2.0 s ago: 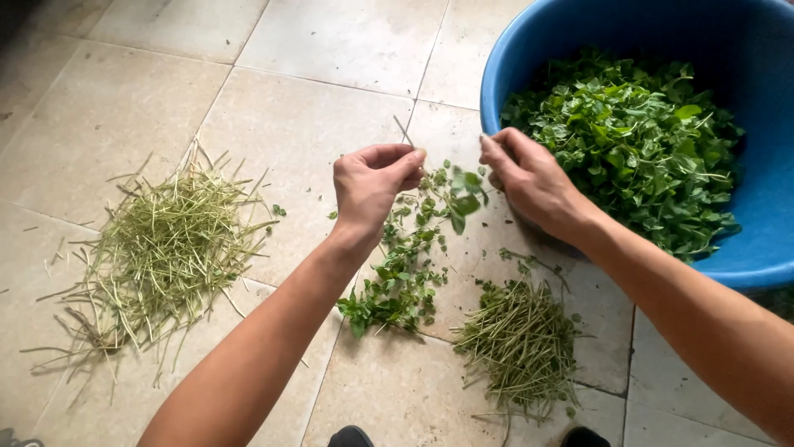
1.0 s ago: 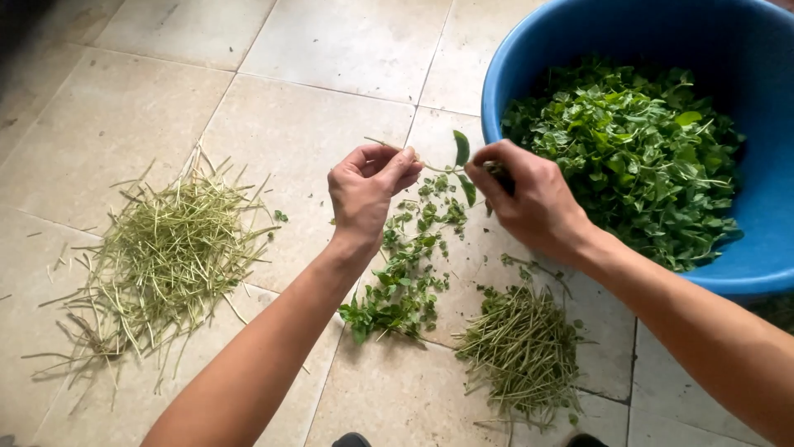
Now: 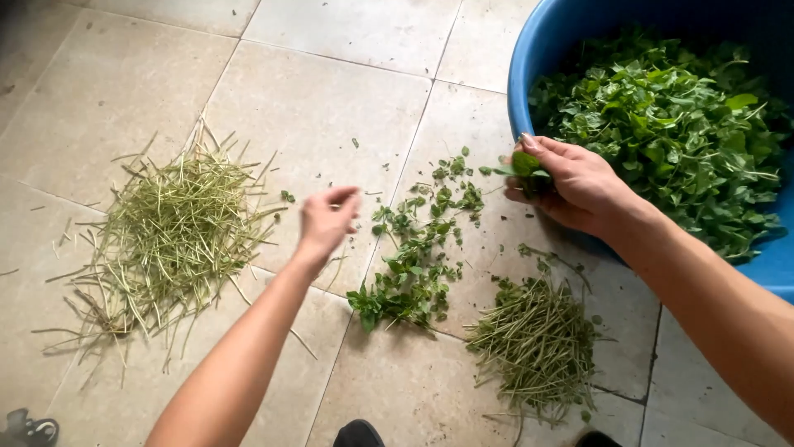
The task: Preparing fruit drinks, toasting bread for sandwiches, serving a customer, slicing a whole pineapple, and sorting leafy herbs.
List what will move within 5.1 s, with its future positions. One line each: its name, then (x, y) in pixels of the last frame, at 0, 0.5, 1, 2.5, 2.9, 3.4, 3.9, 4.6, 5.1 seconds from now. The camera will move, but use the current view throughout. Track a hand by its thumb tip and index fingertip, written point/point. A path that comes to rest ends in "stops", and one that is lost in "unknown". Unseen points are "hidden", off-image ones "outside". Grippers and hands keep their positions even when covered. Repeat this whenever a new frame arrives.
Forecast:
leafy herb sprig: hidden (426, 234) (471, 179) (494, 170) (466, 157) (452, 173) hidden hidden hidden
handful of plucked herb leaves: (527, 171) (531, 193) (517, 203) (537, 178) (495, 169) (468, 172) (504, 175) (496, 187) (504, 184)
left hand: (357, 201)/(350, 191) (414, 227)/(422, 225) (469, 177)/(464, 165) (484, 169)/(474, 158) (466, 162)/(462, 152) (432, 184)/(441, 183) (372, 225)/(380, 223) (389, 237)/(398, 228) (377, 236)/(390, 227)
right hand: (527, 134)/(519, 151) (498, 177)/(497, 184) (487, 189)/(480, 189) (502, 171)/(505, 162) (470, 171)/(464, 171) (456, 176)/(458, 184) (486, 160)/(480, 170) (471, 175)/(470, 186) (476, 179)/(480, 189)

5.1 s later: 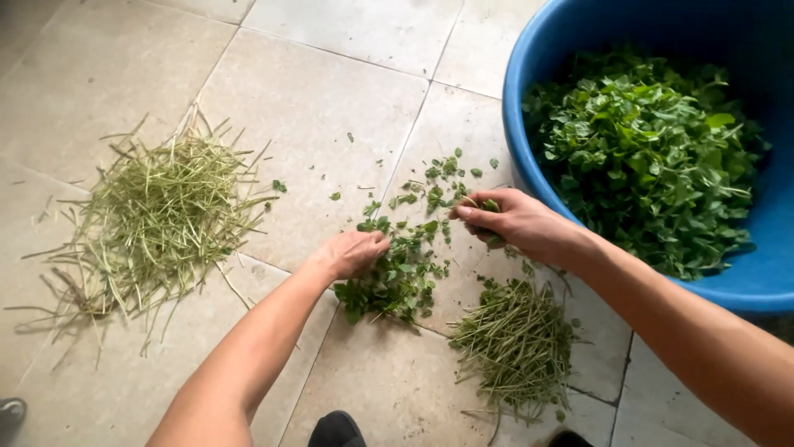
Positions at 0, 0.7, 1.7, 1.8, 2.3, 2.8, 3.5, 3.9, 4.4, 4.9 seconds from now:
small herb sprig: hidden (389, 239) (433, 227) (434, 227) (425, 228) hidden hidden hidden hidden hidden
small herb sprig: hidden hidden hidden hidden hidden hidden (443, 225) (455, 215) hidden hidden
loose green herb leaf: hidden hidden hidden hidden hidden (374, 218) (374, 218) (374, 218) (374, 218) (357, 225)
handful of plucked herb leaves: (488, 217) (514, 209) (464, 219) (462, 222) (458, 196) (508, 194) (488, 209) (484, 209) (556, 150) (527, 179)
left hand: (363, 257)/(376, 247) (366, 247)/(376, 247) (421, 230)/(419, 229) (422, 230)/(421, 229) (411, 229)/(413, 229) (353, 235)/(356, 224) (433, 213)/(429, 204) (452, 216)/(451, 207) (354, 226)/(353, 223) (361, 232)/(366, 230)
right hand: (460, 211)/(464, 222) (486, 199)/(484, 207) (447, 222)/(438, 210) (446, 224)/(442, 216) (452, 198)/(459, 211) (499, 177)/(489, 185) (463, 192)/(461, 194) (446, 203)/(447, 199) (539, 139)/(537, 162) (506, 177)/(497, 176)

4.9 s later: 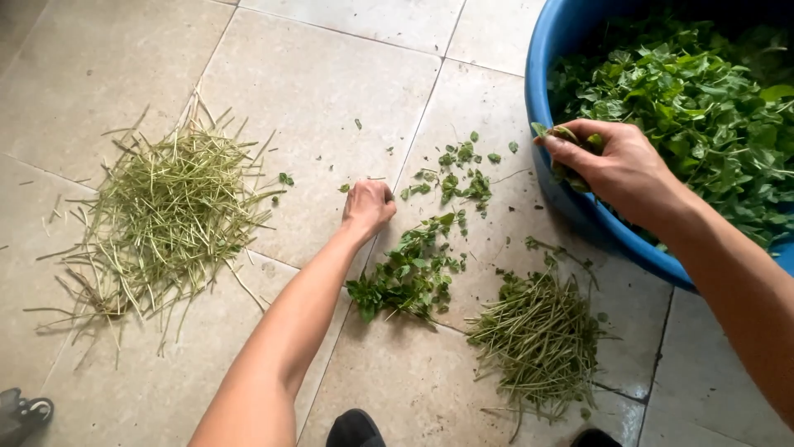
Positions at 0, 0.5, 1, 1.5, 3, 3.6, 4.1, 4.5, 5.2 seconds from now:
loose green herb leaf: (386, 195) (529, 137) hidden hidden hidden hidden hidden hidden hidden
leafy herb sprig: (429, 231) (429, 231) (437, 218) (452, 196) (457, 173) (464, 179) (484, 184) stops
handful of plucked herb leaves: (571, 151) (545, 143) (673, 101) hidden hidden hidden hidden hidden hidden
left hand: (386, 205)/(391, 203) (519, 135)/(518, 136) (425, 225)/(422, 229) (438, 171)/(438, 172) (448, 115)/(436, 107) (451, 120)/(437, 115) (472, 141)/(460, 140) (475, 137)/(463, 129) (472, 136)/(457, 130)
right hand: (548, 148)/(537, 148) (520, 152)/(514, 121) (656, 102)/(659, 81) (615, 116)/(605, 105) (467, 169)/(466, 164) (505, 152)/(501, 153) (480, 159)/(474, 151) (486, 154)/(477, 157) (482, 154)/(477, 157)

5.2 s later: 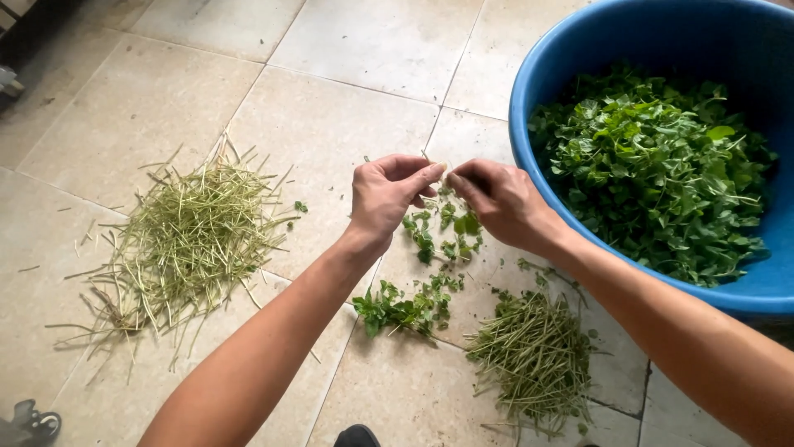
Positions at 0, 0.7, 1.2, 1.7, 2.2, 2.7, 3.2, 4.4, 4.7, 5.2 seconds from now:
leafy herb sprig: (455, 205) (445, 187) (446, 192) (449, 196) (446, 165) (435, 176) hidden hidden hidden hidden
leafy herb sprig: hidden hidden hidden hidden hidden hidden (417, 242) (436, 225) (445, 220) (446, 231)
handful of plucked herb leaves: hidden (478, 205) (492, 211) (488, 217) (512, 179) (468, 196) (498, 199) (494, 196) (497, 192) (491, 201)
left hand: (439, 167)/(428, 164) (413, 157)/(403, 160) (412, 154)/(400, 159) (414, 147)/(405, 153) (404, 152)/(396, 156) (423, 162)/(416, 167) (296, 177)/(272, 169) (439, 220)/(443, 210) (448, 221)/(439, 202) (445, 221)/(452, 211)
right hand: (450, 182)/(448, 186) (472, 205)/(461, 195) (475, 204)/(466, 193) (470, 212)/(461, 205) (500, 176)/(495, 179) (452, 191)/(446, 190) (486, 168)/(474, 178) (460, 188)/(463, 186) (457, 188)/(464, 190) (461, 209)/(469, 218)

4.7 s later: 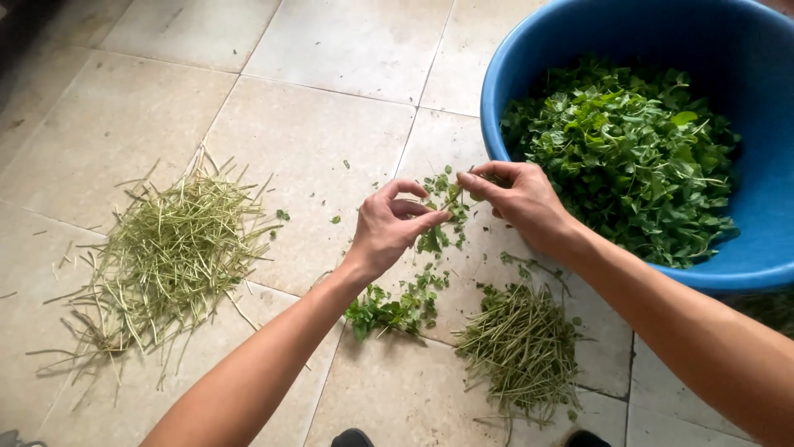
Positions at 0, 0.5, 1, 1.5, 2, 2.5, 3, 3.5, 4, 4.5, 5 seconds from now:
leafy herb sprig: (443, 214) (445, 224) (428, 204) (427, 195) (418, 205) (420, 191) (424, 203) (427, 201) (419, 192) (430, 188) (384, 156)
handful of plucked herb leaves: (494, 184) (490, 193) (487, 196) (465, 197) (474, 185) (462, 216) (458, 206) (461, 200) hidden hidden hidden
left hand: (446, 214)/(436, 195) (444, 214)/(449, 204) (418, 186)/(413, 186) (426, 178)/(417, 175) (423, 174)/(408, 170) (419, 179)/(415, 171) (428, 181)/(418, 173) (430, 176)/(421, 170) (409, 175)/(405, 169) (431, 174)/(421, 170) (388, 157)/(381, 154)
right hand: (454, 180)/(461, 182) (460, 202)/(468, 210) (461, 195)/(449, 199) (438, 199)/(431, 199) (468, 160)/(460, 171) (442, 220)/(423, 213) (431, 214)/(423, 212) (437, 203)/(429, 201) (625, 115)/(637, 85) (451, 217)/(448, 209) (460, 183)/(458, 203)

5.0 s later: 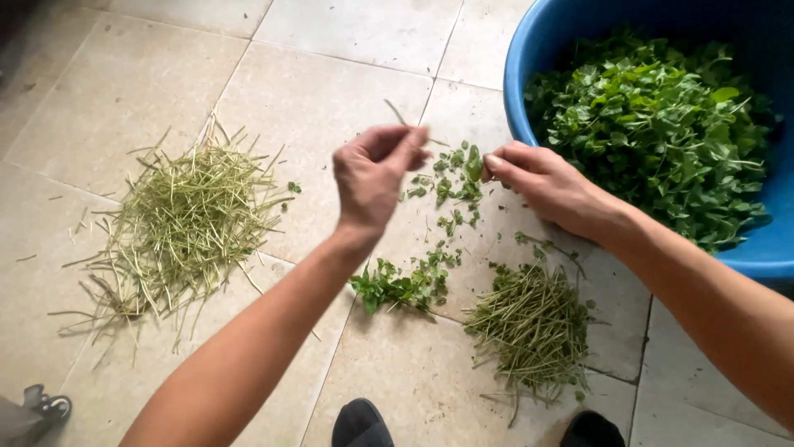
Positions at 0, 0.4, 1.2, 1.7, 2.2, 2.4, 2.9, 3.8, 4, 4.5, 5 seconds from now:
small herb sprig: hidden hidden hidden hidden hidden hidden hidden hidden hidden (419, 271) (453, 222)
handful of plucked herb leaves: (491, 169) (548, 146) (511, 186) (501, 202) (466, 201) (466, 206) (476, 207) (517, 208) (510, 206) (497, 220) (478, 213)
left hand: (419, 132)/(412, 129) (358, 249)/(356, 252) (408, 219)/(414, 219) (403, 207)/(410, 205) (418, 214)/(424, 212) (416, 211)/(423, 210) (405, 209)/(412, 211) (302, 218)/(294, 190) (372, 264)/(375, 267) (409, 273)/(407, 270) (456, 227)/(452, 220)
right hand: (492, 165)/(487, 185) (571, 122)/(545, 134) (491, 187)/(478, 179) (484, 204)/(492, 201) (451, 194)/(453, 199) (450, 208)/(457, 208) (456, 213)/(468, 224) (497, 180)/(492, 195) (489, 184)/(484, 194) (476, 204)/(478, 214) (451, 212)/(452, 209)

